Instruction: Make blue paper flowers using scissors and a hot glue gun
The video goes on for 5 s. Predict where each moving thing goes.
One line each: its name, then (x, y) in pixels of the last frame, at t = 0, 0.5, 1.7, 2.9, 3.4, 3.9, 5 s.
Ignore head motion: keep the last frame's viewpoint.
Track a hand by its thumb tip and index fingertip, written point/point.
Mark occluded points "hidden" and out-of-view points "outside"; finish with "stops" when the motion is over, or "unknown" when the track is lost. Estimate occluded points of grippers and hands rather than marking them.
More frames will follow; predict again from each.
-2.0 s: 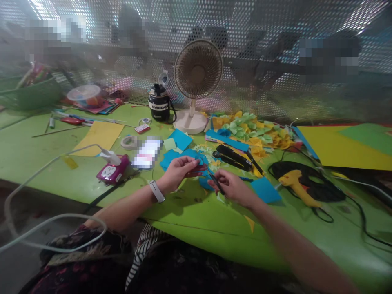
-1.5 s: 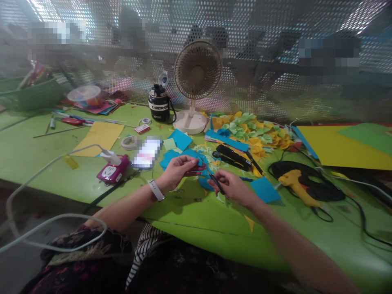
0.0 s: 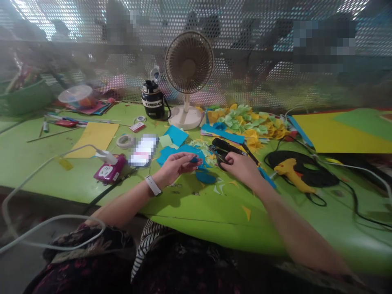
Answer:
black-handled scissors: (220, 159) (220, 160) (220, 172) stops
blue paper flower petals: (195, 160) (195, 166) (204, 169) (205, 165) stops
left hand: (194, 154)/(195, 156) (199, 162)/(196, 160) (202, 167)/(196, 167) stops
right hand: (220, 163)/(227, 164) (220, 165)/(226, 165) (206, 169)/(207, 171) (209, 166)/(212, 162) (208, 165)/(215, 170) (207, 166)/(216, 170) (207, 167)/(214, 161)

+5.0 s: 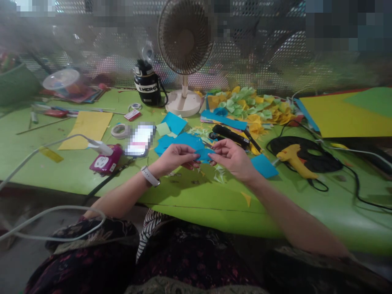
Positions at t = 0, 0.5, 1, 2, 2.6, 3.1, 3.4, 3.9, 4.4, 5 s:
black stapler: (229, 136) (229, 136) (226, 136) (220, 171) (226, 172) (225, 172) (220, 171) stops
blue paper flower petals: (204, 154) (202, 153) (198, 151) (196, 156) (205, 171) stops
left hand: (201, 156)/(196, 156) (200, 154)/(194, 155) (195, 150)/(191, 151) (194, 157)/(190, 158) (205, 171)/(202, 172) (207, 172)/(201, 170) stops
right hand: (207, 155)/(214, 149) (216, 147)/(219, 143) (226, 138)/(225, 131) (223, 172)/(217, 161) (229, 175)/(219, 164) (200, 147)/(201, 139) (191, 149)/(195, 147) (194, 147)/(196, 149) (197, 146)/(199, 151) (196, 147)/(199, 152)

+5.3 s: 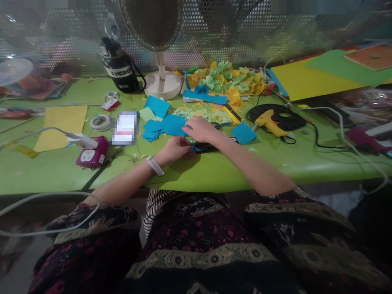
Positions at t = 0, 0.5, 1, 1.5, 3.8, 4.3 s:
left hand: (193, 148)/(191, 146) (196, 148)/(190, 146) (194, 148)/(190, 146) (195, 148)/(191, 147) (204, 123)/(209, 116) (197, 149)/(196, 144)
right hand: (183, 127)/(186, 131) (183, 128)/(186, 131) (183, 128)/(186, 131) (183, 129)/(186, 130) (186, 128)/(183, 126) (211, 149)/(210, 146)

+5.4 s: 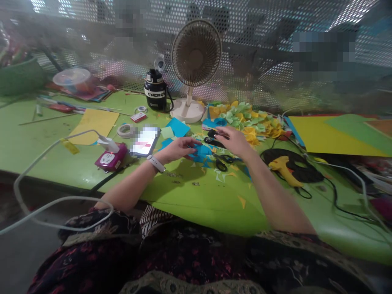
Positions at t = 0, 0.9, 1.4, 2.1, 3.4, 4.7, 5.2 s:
left hand: (197, 150)/(201, 145) (201, 154)/(205, 148) (206, 157)/(207, 150) (209, 164)/(209, 150) (206, 166)/(207, 152) (195, 162)/(210, 150) (201, 155)/(207, 151)
right hand: (215, 137)/(212, 130) (208, 159)/(205, 155) (207, 162)/(204, 153) (206, 162)/(204, 160) (208, 155)/(210, 165) (207, 157)/(207, 160) (210, 154)/(211, 157)

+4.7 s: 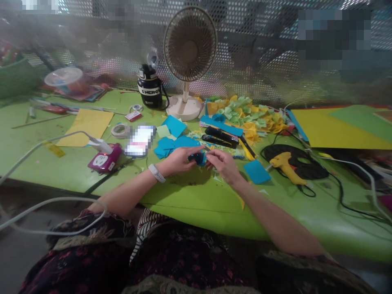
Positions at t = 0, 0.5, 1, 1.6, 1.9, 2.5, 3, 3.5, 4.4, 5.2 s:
left hand: (192, 162)/(207, 149) (198, 155)/(204, 150) (197, 153)/(201, 148) (197, 153)/(201, 149) (198, 154)/(202, 147) (200, 155)/(202, 146) (201, 153)/(203, 142) (202, 152)/(203, 142) (199, 149)/(198, 141) (200, 152)/(200, 148)
right hand: (203, 157)/(204, 159) (207, 153)/(209, 157) (205, 155)/(207, 155) (205, 156)/(207, 156) (205, 156)/(209, 152) (208, 156)/(204, 151) (210, 155)/(203, 150) (211, 155)/(203, 150) (200, 161)/(196, 148) (207, 158)/(205, 153)

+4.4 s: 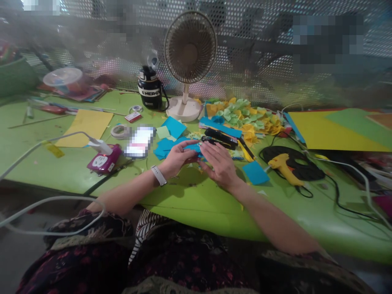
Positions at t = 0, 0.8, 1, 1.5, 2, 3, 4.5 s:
left hand: (199, 151)/(198, 142) (200, 153)/(200, 149) (200, 153)/(201, 150) (196, 145)/(199, 141) (197, 146)/(199, 143) (199, 155)/(202, 141) (200, 153)/(204, 151)
right hand: (200, 163)/(196, 149) (206, 159)/(205, 154) (208, 156)/(206, 157) (210, 153)/(210, 156) (211, 152)/(210, 154) (211, 153)/(210, 155) (213, 152)/(211, 149)

